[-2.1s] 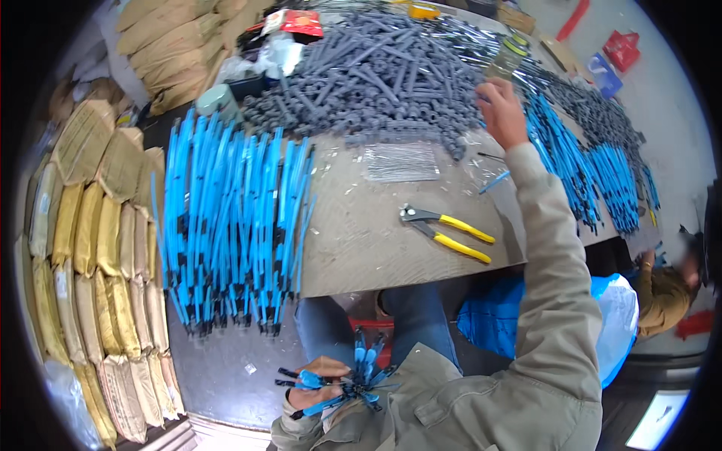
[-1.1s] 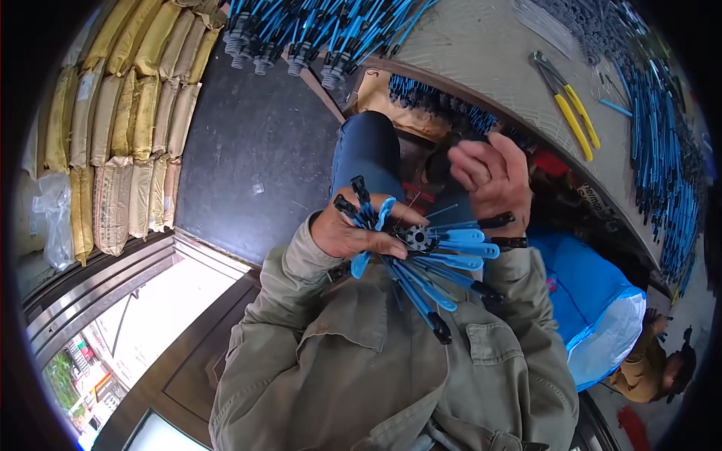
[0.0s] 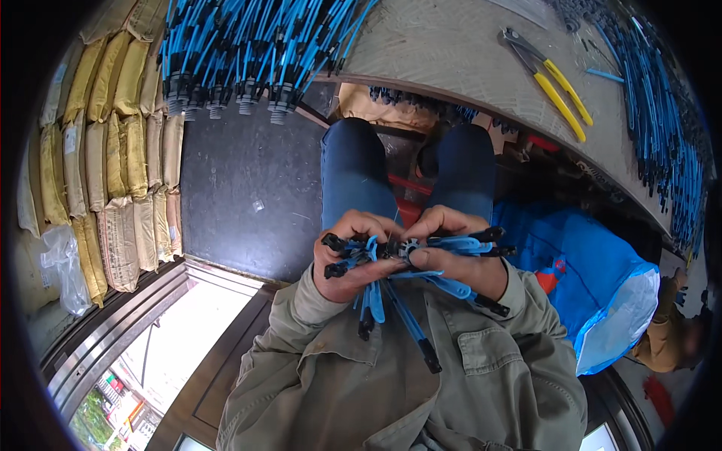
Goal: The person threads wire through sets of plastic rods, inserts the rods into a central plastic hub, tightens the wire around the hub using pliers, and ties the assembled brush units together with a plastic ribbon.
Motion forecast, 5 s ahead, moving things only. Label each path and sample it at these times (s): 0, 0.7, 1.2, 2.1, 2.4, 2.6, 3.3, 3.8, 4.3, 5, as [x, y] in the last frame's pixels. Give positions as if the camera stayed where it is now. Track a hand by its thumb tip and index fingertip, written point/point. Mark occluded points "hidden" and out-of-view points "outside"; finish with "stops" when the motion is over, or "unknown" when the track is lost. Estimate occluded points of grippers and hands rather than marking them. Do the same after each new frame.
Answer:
bunch of blue plastic rods with black tips: [400, 265] [390, 265] [386, 280] [391, 287] [403, 269] [393, 292] [378, 299] [380, 285] [377, 225] [397, 236]
grey plastic hub tube: [411, 250] [399, 249] [392, 266] [394, 276] [418, 254] [407, 275] [389, 287] [390, 281] [383, 215] [408, 240]
left hand: [399, 263]/[390, 235] [390, 270]/[386, 243] [382, 283]/[386, 250] [325, 233]/[375, 230] [388, 259]/[394, 256] [375, 290]/[379, 282] [366, 291]/[358, 278] [376, 278]/[380, 266] [285, 256]/[289, 231] [390, 259]/[395, 215]
right hand: [415, 257]/[410, 241] [409, 272]/[404, 237] [395, 282]/[402, 246] [412, 279]/[406, 259] [425, 281]/[417, 247] [417, 297]/[410, 262] [400, 304]/[388, 272] [401, 301]/[392, 236] [382, 241]/[387, 209] [392, 264]/[414, 231]

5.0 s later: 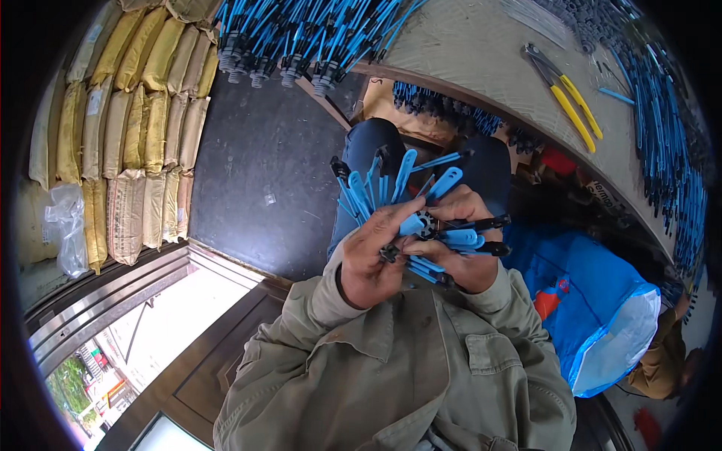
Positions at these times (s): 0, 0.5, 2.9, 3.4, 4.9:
bunch of blue plastic rods with black tips: [415, 220] [411, 222] [379, 214] [401, 252] [387, 255]
grey plastic hub tube: [425, 225] [419, 228] [376, 226] [400, 254] [386, 254]
yellow-handled pliers: [564, 94] [564, 94] [569, 98] [476, 223] [468, 233]
left hand: [405, 245]/[415, 199] [407, 253]/[411, 202] [405, 237]/[403, 209] [419, 271]/[419, 237] [406, 259]/[420, 235]
right hand: [407, 247]/[432, 217] [405, 253]/[428, 222] [556, 117]/[569, 117] [498, 202]/[495, 194] [475, 207]/[485, 196]

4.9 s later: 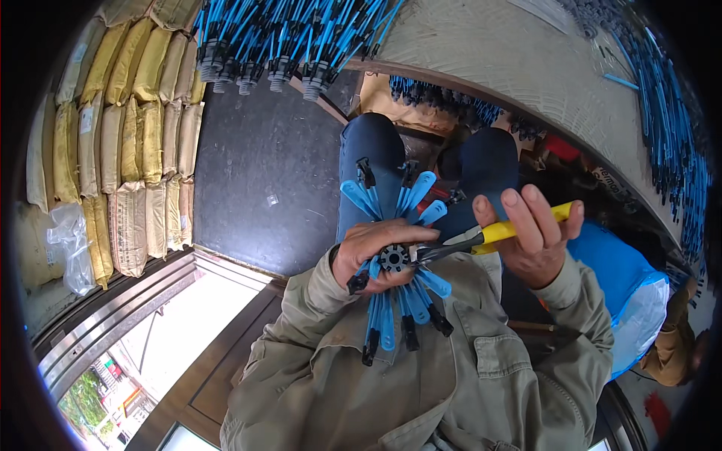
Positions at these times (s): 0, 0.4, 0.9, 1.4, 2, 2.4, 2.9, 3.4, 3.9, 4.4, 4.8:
bunch of blue plastic rods with black tips: [395, 259] [398, 266] [387, 268] [389, 260] [388, 263] [385, 259] [387, 252] [392, 271] [388, 253] [392, 259] [361, 211]
grey plastic hub tube: [394, 258] [398, 264] [385, 265] [387, 259] [385, 261] [382, 256] [385, 249] [392, 268] [387, 251] [391, 259] [365, 232]
yellow-handled pliers: [479, 238] [473, 261] [463, 272] [469, 240] [473, 272] [465, 252] [460, 236] [467, 286] [461, 270] [486, 267] [491, 212]
left hand: [414, 262]/[429, 237] [426, 283]/[434, 235] [410, 307]/[428, 248] [426, 286]/[429, 223] [416, 299]/[431, 240] [418, 292]/[422, 235] [422, 276]/[415, 218] [397, 322]/[428, 256] [403, 304]/[426, 247] [406, 311]/[429, 248] [386, 266]/[398, 212]
right hand: [484, 206]/[496, 196] [494, 277]/[494, 252] [487, 301]/[484, 284] [493, 231]/[494, 216] [482, 307]/[466, 256] [492, 269]/[469, 242] [486, 240]/[465, 215] [488, 316]/[480, 314] [475, 305]/[475, 297] [501, 292]/[493, 265] [515, 238]/[514, 204]

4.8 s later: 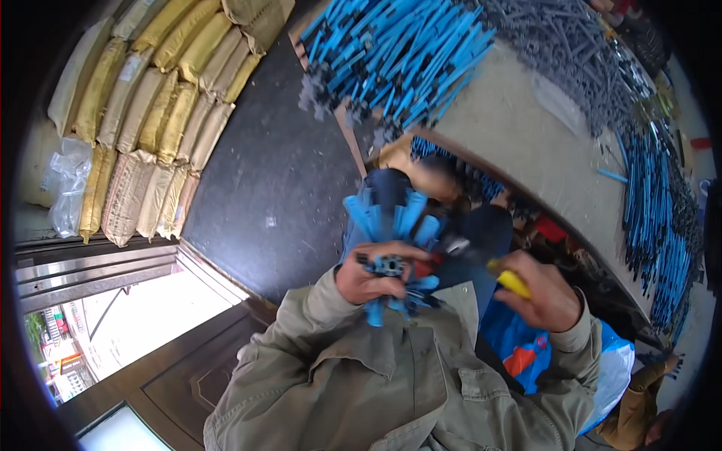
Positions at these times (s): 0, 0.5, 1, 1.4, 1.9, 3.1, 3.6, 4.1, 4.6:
bunch of blue plastic rods with black tips: [389, 248] outside [426, 33] hidden hidden hidden hidden hidden hidden
yellow-handled pliers: [491, 268] [595, 174] [583, 178] [590, 188] stops
left hand: [402, 297]/[417, 255] outside [485, 1]/outside outside [275, 139]/[290, 136] outside [515, 147]/[538, 131] [540, 200]/[580, 184] [546, 207]/[579, 188]
right hand: [505, 292]/[510, 265] [589, 189]/[601, 176] [577, 197]/[592, 187] [548, 182]/[560, 167] [453, 96]/[458, 83] [486, 202]/[489, 197] [524, 252]/[523, 251] [537, 215]/[537, 214] [563, 186]/[569, 198]

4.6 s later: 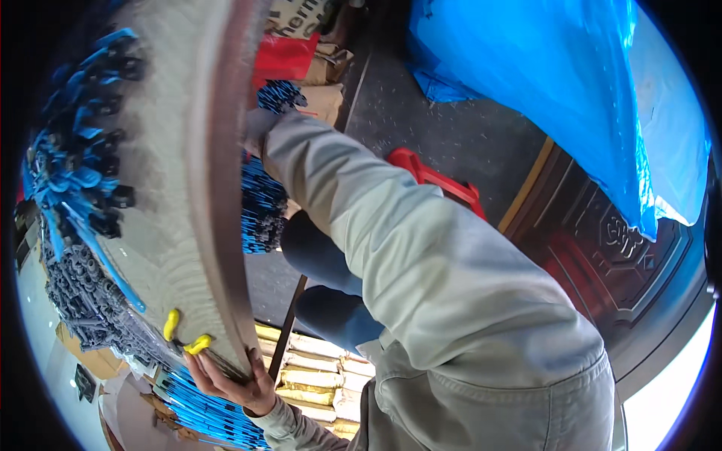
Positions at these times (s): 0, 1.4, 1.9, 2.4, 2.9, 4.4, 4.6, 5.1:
right hand: [201, 107]/[214, 75] [189, 78]/[196, 66] [164, 119]/[172, 91] [195, 110]/[199, 98] [131, 182]/[123, 182] unknown

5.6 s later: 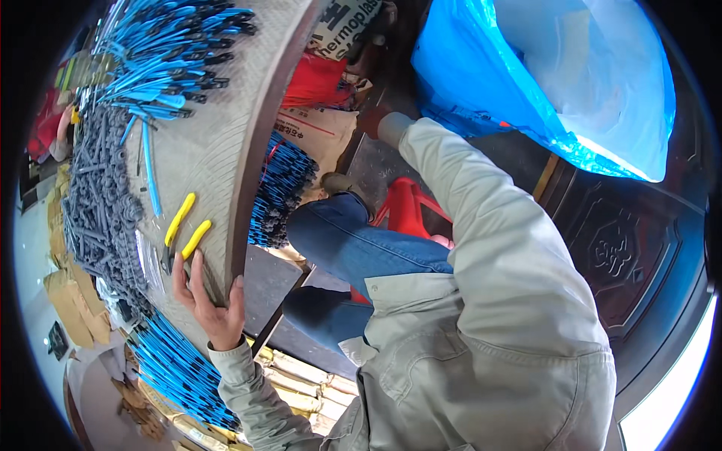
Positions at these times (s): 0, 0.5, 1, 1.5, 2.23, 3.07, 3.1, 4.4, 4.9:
red plastic ribbon: hidden hidden hidden hidden [338, 316] [280, 395] [277, 393] [235, 400] [219, 390]
left hand: [235, 280]/[197, 254] [237, 285]/[195, 258] [239, 290]/[196, 262] [268, 312]/[236, 282] [356, 318]/[357, 303] [335, 399]/[322, 395] [333, 403]/[320, 399] [245, 407]/[236, 395] [249, 400]/[244, 395]
right hand: [363, 124]/[365, 122] [296, 88]/[297, 85] [269, 149]/[270, 145] [267, 178]/[266, 175] [397, 371]/[385, 369] [258, 400]/[252, 390] [268, 389]/[263, 378] [190, 406]/[190, 399] [165, 377]/[169, 372]

